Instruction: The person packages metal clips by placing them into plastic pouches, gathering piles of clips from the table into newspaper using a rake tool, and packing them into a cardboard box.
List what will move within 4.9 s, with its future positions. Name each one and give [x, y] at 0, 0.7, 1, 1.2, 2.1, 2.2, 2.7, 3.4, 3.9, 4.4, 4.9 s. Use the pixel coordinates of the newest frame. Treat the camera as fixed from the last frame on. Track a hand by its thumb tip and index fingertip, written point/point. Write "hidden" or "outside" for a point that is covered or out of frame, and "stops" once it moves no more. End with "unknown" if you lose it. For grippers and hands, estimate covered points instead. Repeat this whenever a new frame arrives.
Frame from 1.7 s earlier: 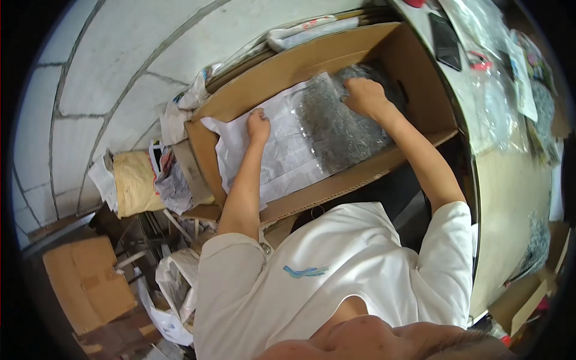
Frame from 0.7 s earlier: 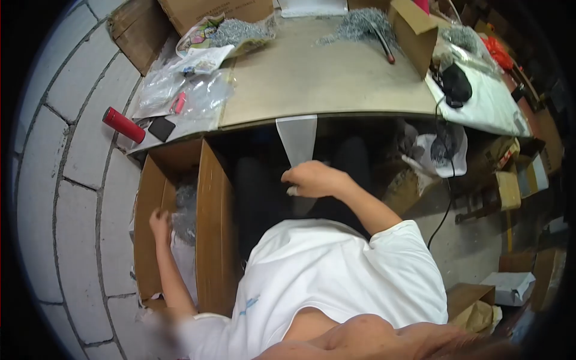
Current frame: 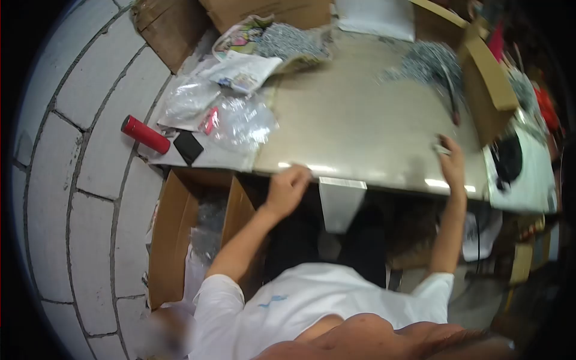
metal hand rake: [451, 95] [428, 86] [411, 103] [400, 95] [448, 98] [447, 98] [425, 87] [425, 101] [430, 106] [430, 99] [427, 116]
folded white newspaper: [243, 71] [248, 68] [266, 60] [277, 67] [332, 61] [343, 55] [350, 77] [326, 72] [336, 69] [374, 74] [379, 92]
tangled pile of metal clips: [430, 64] [414, 68] [397, 78] [382, 66] [402, 69] [402, 69] [397, 58] [384, 68] [386, 65] [395, 68] [396, 86]
left hand: [307, 175]/[308, 175] [232, 74]/[232, 71] [238, 58]/[237, 55] [248, 72]/[247, 66] [318, 74]/[310, 60] [332, 65]/[321, 53] [342, 87]/[330, 74] [318, 84]/[308, 76] [325, 77]/[314, 68] [370, 71]/[347, 48] [379, 89]/[359, 75]
right hand: [440, 152]/[440, 136] [426, 100]/[430, 100] [405, 121]/[413, 121] [390, 110]/[395, 112] [444, 114]/[448, 119] [443, 113]/[445, 118] [426, 102]/[430, 107] [437, 125]/[441, 119] [441, 129]/[445, 130] [424, 114]/[430, 119] [422, 125]/[427, 129]

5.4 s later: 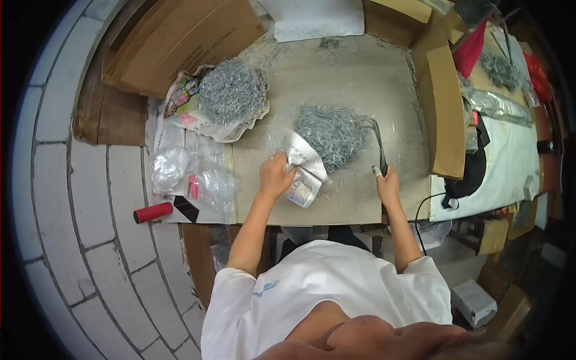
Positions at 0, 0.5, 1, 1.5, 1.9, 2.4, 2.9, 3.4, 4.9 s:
metal hand rake: [383, 160] [366, 167] [377, 162] [363, 175] [326, 153] [322, 148] [346, 109] [370, 98] [371, 135]
folded white newspaper: [303, 169] [303, 174] [302, 178] [306, 153] [301, 90] [288, 91] [272, 82] [252, 46] [307, 38]
tangled pile of metal clips: [329, 135] [325, 140] [326, 141] [332, 136] [322, 91] [310, 103] [314, 68] [330, 48] [343, 95]
left hand: [292, 167]/[285, 159] [310, 168]/[287, 153] [305, 168]/[297, 159] [304, 149]/[298, 137] [276, 115]/[289, 98] [258, 119]/[272, 102] [249, 100]/[254, 86] [236, 61]/[239, 46] [300, 55]/[304, 43]
right hand: [377, 167]/[384, 172] [363, 185]/[371, 183] [373, 173]/[379, 172] [363, 179]/[360, 189] [326, 160]/[326, 173] [319, 149]/[321, 163] [346, 118]/[344, 132] [367, 101]/[366, 115] [368, 138]/[366, 150]

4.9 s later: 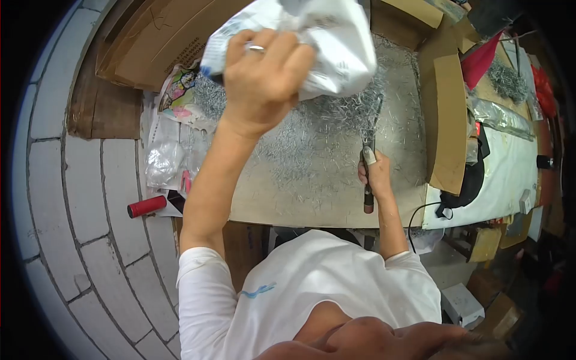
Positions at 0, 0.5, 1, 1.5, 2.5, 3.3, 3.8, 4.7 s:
metal hand rake: [369, 144] [337, 122] [364, 55] [360, 53] [371, 64] stops
folded white newspaper: [306, 45] [274, 29] outside [274, 10] [285, 78] stops
tangled pile of metal clips: [342, 103] [326, 64] outside [333, 17] [329, 45] stops
left hand: [296, 65]/[301, 53] [256, 56]/[259, 38] outside [272, 22]/[263, 12] [267, 104]/[259, 88] [267, 244]/[271, 236] [260, 330]/[260, 330] [202, 208]/[190, 205]
right hand: [365, 148]/[363, 161] [336, 121]/[337, 134] [365, 45]/[357, 58] [356, 45]/[359, 47] [402, 160]/[411, 151] [317, 232]/[320, 225] [294, 281]/[291, 275] [280, 255]/[274, 248]

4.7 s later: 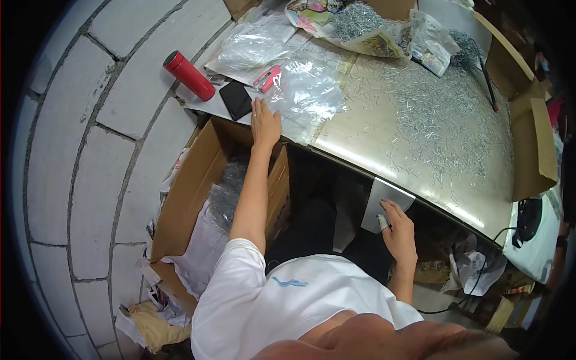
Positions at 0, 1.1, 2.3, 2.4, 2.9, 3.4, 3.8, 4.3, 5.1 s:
small clear plastic pouch: hidden hidden hidden [343, 104] [345, 110] [360, 148] [397, 223] [356, 256] [375, 226]
left hand: [275, 112]/[261, 100] [448, 219]/[465, 192] [342, 126]/[337, 111] [344, 131]/[341, 118] [344, 125]/[344, 123] [353, 157]/[350, 153] [393, 206]/[385, 211] [361, 247]/[362, 245] [373, 215]/[373, 208]
right hand: [385, 219]/[384, 203] [401, 239]/[403, 225] [395, 232]/[395, 217] [394, 230]/[394, 215] [403, 231]/[402, 214] [399, 233]/[398, 216] [398, 211]/[398, 208] [371, 256]/[367, 252] [426, 173]/[429, 155]

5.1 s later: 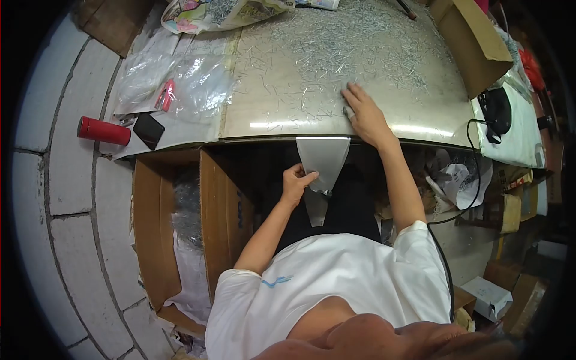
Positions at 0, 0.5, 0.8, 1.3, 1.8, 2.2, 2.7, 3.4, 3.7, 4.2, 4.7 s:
small clear plastic pouch: [320, 186] [317, 194] [322, 192] [319, 205] [341, 189] [462, 107] [469, 109] stops
small clear plastic pouch: hidden hidden hidden hidden hidden hidden hidden [250, 109] [249, 121] [306, 189] [302, 230]
left hand: [317, 174]/[315, 167] [281, 171]/[307, 187] [292, 169]/[326, 176] [324, 205]/[328, 199] [327, 180]/[342, 176] [321, 185]/[332, 184] [283, 165]/[287, 159] [260, 137]/[252, 120] [261, 131]/[258, 130] [293, 180]/[299, 192] [291, 210]/[292, 210]
right hand: [349, 108]/[345, 88] [336, 151]/[332, 127] [363, 178]/[351, 159] [329, 201]/[320, 192] [351, 183]/[348, 177] [473, 102]/[474, 102] [415, 99]/[413, 82] [330, 109]/[314, 89] [330, 115]/[317, 97] [315, 188]/[312, 185] [306, 219]/[305, 216]

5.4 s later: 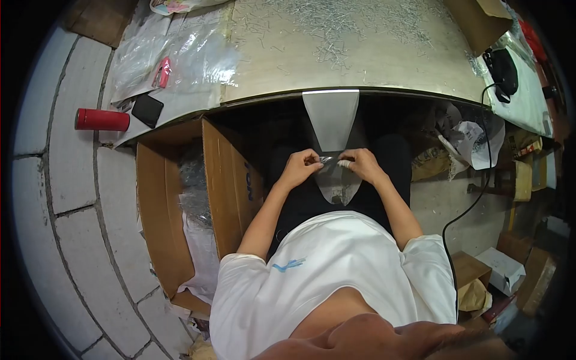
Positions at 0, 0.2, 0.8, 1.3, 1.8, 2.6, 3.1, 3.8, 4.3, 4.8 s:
small clear plastic pouch: [331, 166] [335, 159] [325, 146] [334, 159] [336, 165] [335, 174] [349, 162] [478, 56] [469, 50] [469, 50]
left hand: [321, 168]/[318, 166] [323, 156]/[319, 149] [323, 134]/[323, 129] [296, 133]/[323, 143] [333, 165]/[339, 152] [337, 173]/[340, 160] [346, 158]/[350, 151] [355, 144]/[362, 142] [325, 124]/[329, 120] [272, 99]/[259, 79]
right hand: [344, 163]/[343, 159] [357, 144]/[354, 137] [357, 42]/[353, 26] [356, 114]/[346, 98] [311, 78]/[306, 58] [348, 148]/[340, 139] [348, 149]/[347, 143] [478, 55]/[478, 47] [401, 41]/[396, 24] [356, 59]/[344, 37]

